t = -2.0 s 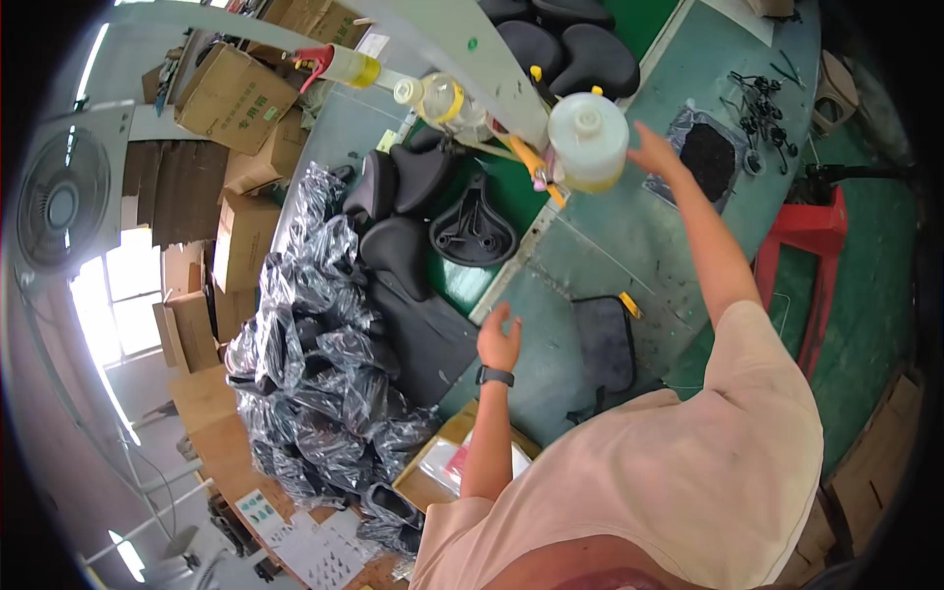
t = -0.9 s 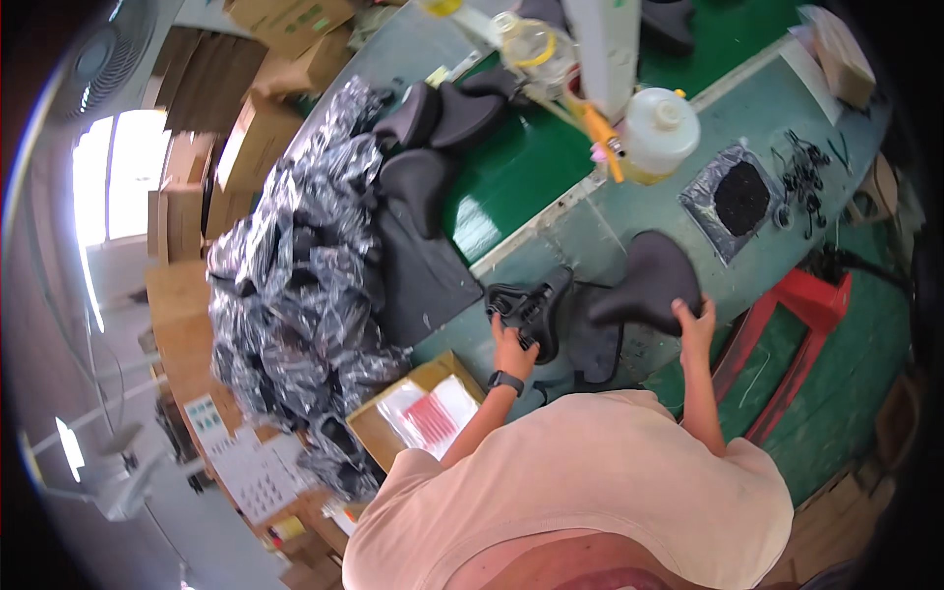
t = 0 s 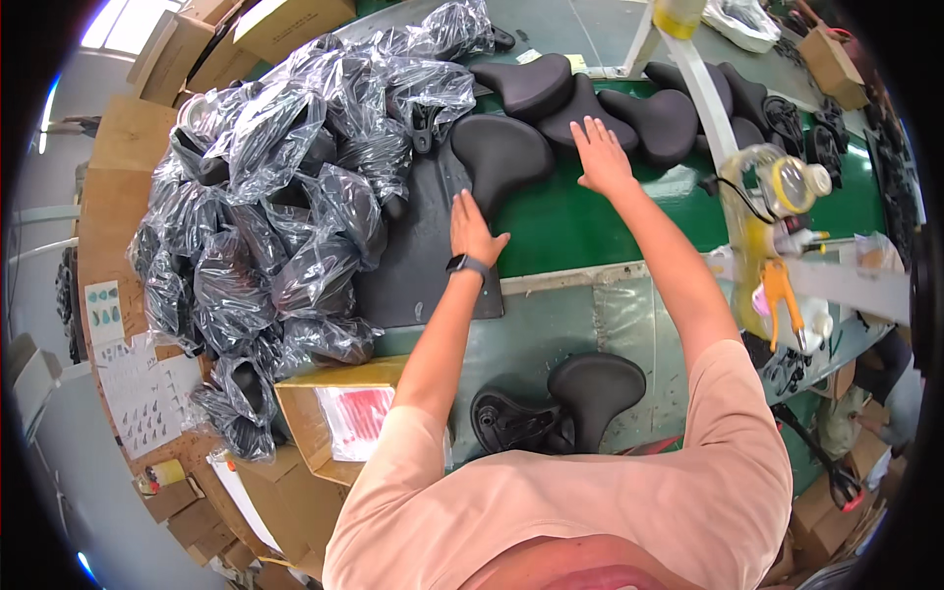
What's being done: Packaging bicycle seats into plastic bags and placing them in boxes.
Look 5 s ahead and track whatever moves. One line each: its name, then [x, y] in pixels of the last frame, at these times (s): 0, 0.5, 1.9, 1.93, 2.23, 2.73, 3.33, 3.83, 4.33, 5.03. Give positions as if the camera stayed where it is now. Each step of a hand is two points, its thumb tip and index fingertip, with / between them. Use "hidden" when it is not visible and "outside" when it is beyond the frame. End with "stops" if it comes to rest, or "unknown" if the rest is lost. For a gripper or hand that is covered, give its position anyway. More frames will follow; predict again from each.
black bicycle seat: [499, 155] [498, 156] [444, 323] stops
black bicycle seat: [584, 118] [573, 127] [543, 332] stops
black bicycle seat: [528, 86] [528, 86] [526, 96] [530, 95] [530, 94] [520, 123] [512, 211] stops
black bicycle seat: [681, 81] [681, 81] [681, 81] [681, 81] [697, 95] [657, 163] [619, 399] [485, 480] [457, 487] [434, 490]
left hand: [501, 232]/[463, 191] [491, 220]/[464, 175] [522, 132]/[521, 90] [524, 132]/[524, 90] [523, 139]/[525, 94] [523, 161]/[526, 114] [490, 340]/[497, 315] [448, 410]/[476, 409] [431, 404]/[431, 403] [425, 408]/[429, 403]
right hand: [589, 176]/[579, 125] [591, 155]/[581, 119] [636, 139]/[664, 111] [643, 116]/[668, 91] [659, 76]/[659, 66] [620, 175]/[619, 160] [649, 390]/[667, 379] [524, 510]/[534, 463] [502, 510]/[491, 511] [469, 507]/[464, 492]

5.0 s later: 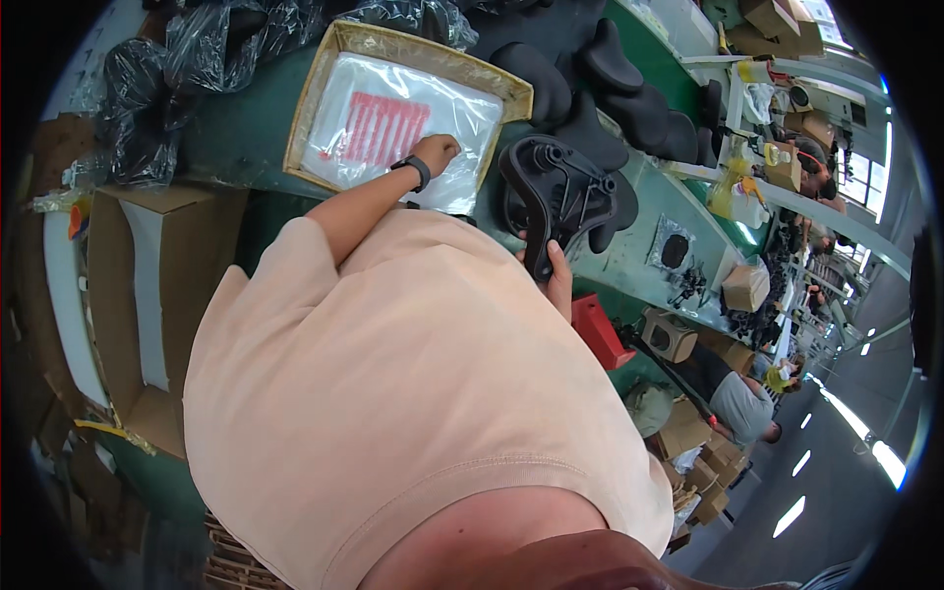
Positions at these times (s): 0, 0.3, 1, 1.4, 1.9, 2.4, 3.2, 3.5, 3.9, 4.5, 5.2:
black bicycle seat with springs: [547, 188] [547, 188] [547, 188] [547, 188] hidden hidden hidden [533, 186] [527, 191] [510, 206] [539, 164]
black bicycle seat: [555, 195] [482, 134] [480, 115] [442, 126] [454, 122] [437, 122] hidden hidden hidden hidden hidden
clear plastic bag with red print: [401, 130] [375, 133] [384, 144] [378, 160] [419, 128] [406, 114] hidden hidden hidden hidden hidden
clear plastic bag with red print: hidden hidden hidden hidden hidden hidden hidden [396, 129] [397, 132] [406, 135] [400, 150]
left hand: [456, 150]/[454, 150] [428, 148]/[433, 146] [370, 121]/[376, 123] [365, 84]/[370, 85] [522, 179]/[532, 140] [521, 133]/[530, 119] [421, 187]/[423, 162] [420, 155]/[409, 141] [427, 142]/[422, 148] [384, 106]/[392, 81] [432, 171]/[433, 161]
right hand: [554, 239]/[530, 230] [487, 188]/[481, 169] [511, 185]/[471, 168] [453, 200]/[483, 140] [483, 191]/[482, 162] [473, 200]/[489, 160] [306, 110]/[293, 70] [535, 209]/[538, 202] [563, 210]/[574, 184] [520, 240]/[542, 220] [563, 245]/[520, 196]

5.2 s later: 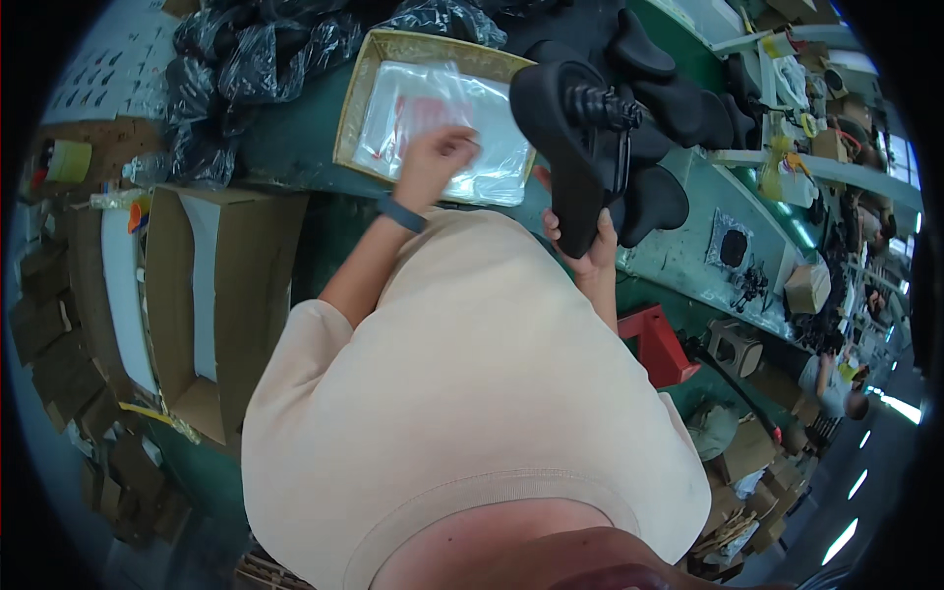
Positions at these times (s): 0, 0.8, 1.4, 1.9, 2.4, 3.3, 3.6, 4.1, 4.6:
black bicycle seat with springs: [575, 140] [653, 223] [612, 232] [541, 162] [506, 119] [485, 147] [497, 83] hidden hidden
clear plastic bag with red print: [440, 130] [452, 135] [445, 130] [440, 141] [421, 178] [440, 135] [501, 91] hidden hidden
left hand: [473, 151]/[473, 142] [418, 73]/[417, 67] [475, 166]/[471, 158] [491, 186]/[496, 186] [353, 168]/[369, 165] [594, 199]/[582, 184] [472, 152]/[446, 106] unknown
right hand: [604, 212]/[559, 171] [652, 291]/[628, 236] [618, 303]/[578, 264] [552, 211]/[528, 205] [537, 174]/[495, 166] [509, 187]/[515, 168] [491, 179]/[533, 149] [519, 193]/[519, 139] [622, 194]/[639, 177]

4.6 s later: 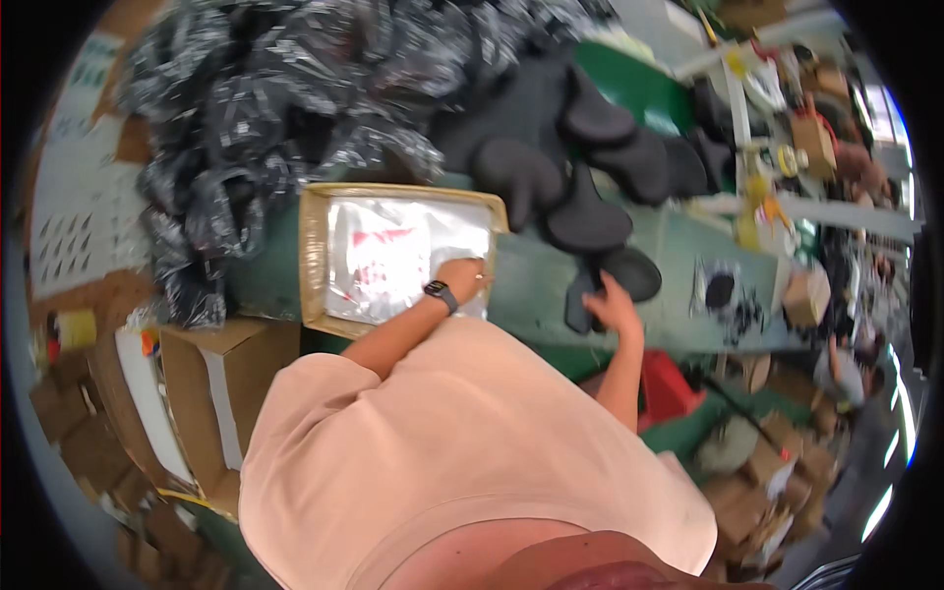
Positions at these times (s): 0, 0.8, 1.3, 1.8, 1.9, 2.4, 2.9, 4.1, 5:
black bicycle seat: [516, 177] [548, 197] [505, 295] [462, 308] [460, 309] [417, 315] [413, 265] hidden hidden
black bicycle seat: [587, 217] [587, 217] [587, 217] [587, 217] [587, 217] [587, 217] hidden [559, 258] [462, 271]
clear plastic bag with red print: [406, 258] [413, 254] [393, 282] [387, 336] [382, 333] [385, 370] [431, 258] hidden hidden
clear plastic bag with red print: hidden hidden hidden hidden hidden hidden hidden [411, 263] [382, 281]
left hand: [489, 278]/[479, 274] [455, 270]/[455, 277] [425, 305]/[426, 304] [328, 330]/[331, 332] [341, 310]/[354, 316] [516, 391]/[515, 381] [420, 319]/[403, 260] [475, 271]/[465, 268] [435, 301]/[439, 294]
right hand: [584, 299]/[603, 271] [568, 234]/[547, 227] [519, 343]/[501, 322] [496, 375]/[469, 328] [473, 384]/[478, 326] [464, 369]/[459, 333] [433, 348]/[450, 296] [568, 276]/[595, 255] [473, 323]/[454, 312]

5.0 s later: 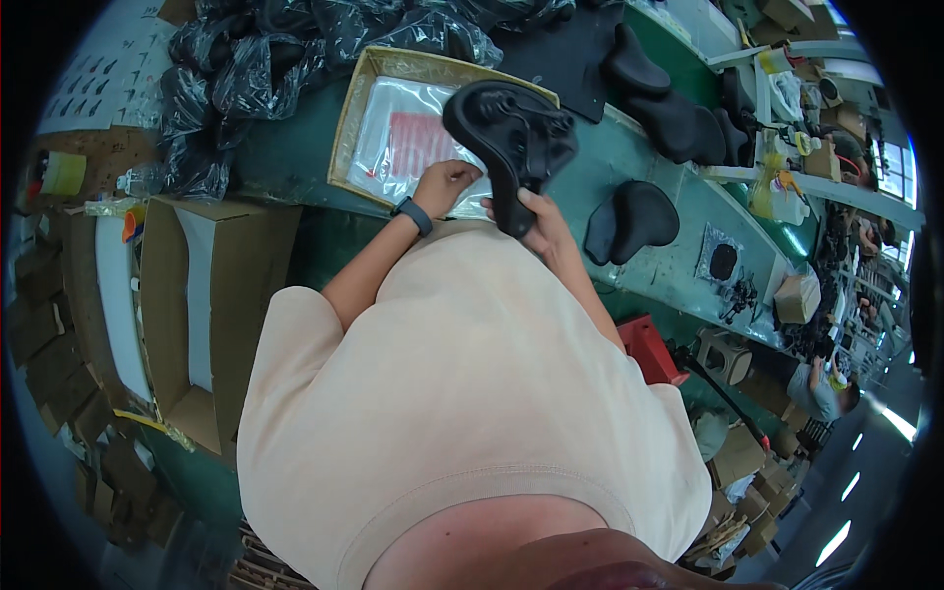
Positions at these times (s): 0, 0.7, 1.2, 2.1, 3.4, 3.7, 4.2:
black bicycle seat: [643, 218] [643, 218] [643, 218] [637, 218] [608, 231] [570, 192] [470, 110]
black bicycle seat: [512, 143] [487, 141] [461, 130] [241, 84] hidden hidden hidden
clear plastic bag with red print: [420, 147] [411, 182] [428, 122] [241, 85] hidden hidden hidden
clear plastic bag with red print: hidden hidden hidden [439, 150] [436, 153] [437, 151] [412, 154]
left hand: [474, 175]/[476, 172] [412, 110]/[419, 115] [544, 152]/[535, 140] [272, 42]/[263, 42] [496, 165]/[492, 167] [475, 152]/[482, 159] [345, 143]/[351, 142]
right hand: [520, 190]/[497, 183] [504, 221]/[541, 153] [504, 186]/[510, 153] [641, 219]/[679, 216] [601, 268]/[594, 249] [558, 239]/[560, 219] [495, 156]/[462, 148]

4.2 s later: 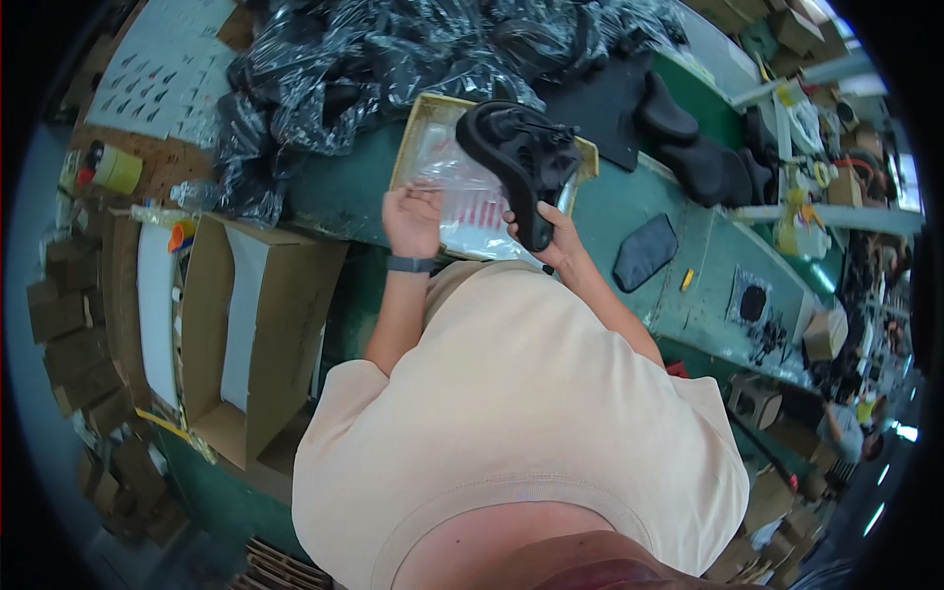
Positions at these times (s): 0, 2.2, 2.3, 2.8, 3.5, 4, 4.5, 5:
black bicycle seat: [519, 159] outside outside hidden hidden hidden hidden hidden
black bicycle seat: [699, 171] [699, 171] [699, 171] [699, 171] [705, 162] [663, 229] [634, 241] [634, 241]
black bicycle seat: [665, 114] [665, 114] [665, 114] [665, 114] [665, 114] [666, 112] [662, 165] [639, 151]
black bicycle seat: [735, 180] [735, 180] [735, 180] [735, 180] [735, 180] [735, 180] [722, 167] [705, 194]
clear plastic bag with red print: [465, 199] outside outside hidden hidden hidden hidden hidden
left hand: [405, 183]/[411, 184] outside outside [556, 227]/[563, 216] [641, 213]/[634, 204] [654, 116]/[622, 139] [640, 160]/[611, 141] [630, 166]/[616, 135]
right hand: [543, 204]/[513, 196] [547, 177]/[561, 125] [550, 209]/[559, 160] [578, 296]/[596, 271] [704, 179]/[714, 197] [686, 228]/[688, 226] [699, 186]/[719, 202] [726, 170]/[746, 149]

